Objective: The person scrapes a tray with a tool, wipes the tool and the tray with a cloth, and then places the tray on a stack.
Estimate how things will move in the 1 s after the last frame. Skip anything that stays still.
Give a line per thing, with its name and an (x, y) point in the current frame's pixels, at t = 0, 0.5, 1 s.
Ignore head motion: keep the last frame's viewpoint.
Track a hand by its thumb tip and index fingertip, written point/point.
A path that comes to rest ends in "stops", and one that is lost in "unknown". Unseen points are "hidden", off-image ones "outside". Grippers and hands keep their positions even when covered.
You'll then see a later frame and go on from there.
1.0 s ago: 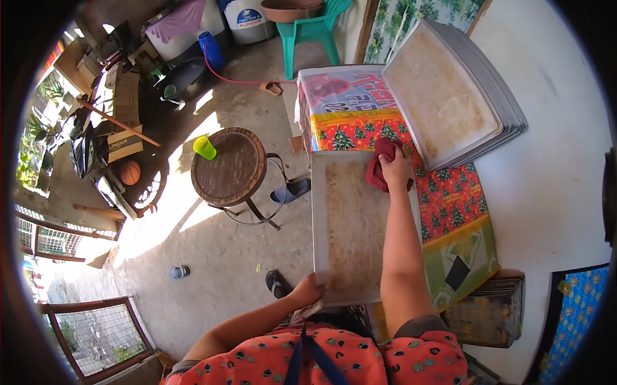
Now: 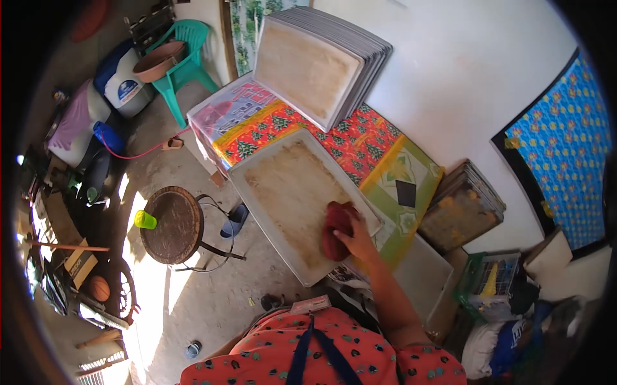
left hand: (257, 316)/(265, 323) (256, 238)/(252, 208) (263, 211)/(276, 212)
right hand: (337, 233)/(348, 211) (396, 208)/(403, 200) (327, 245)/(331, 219)

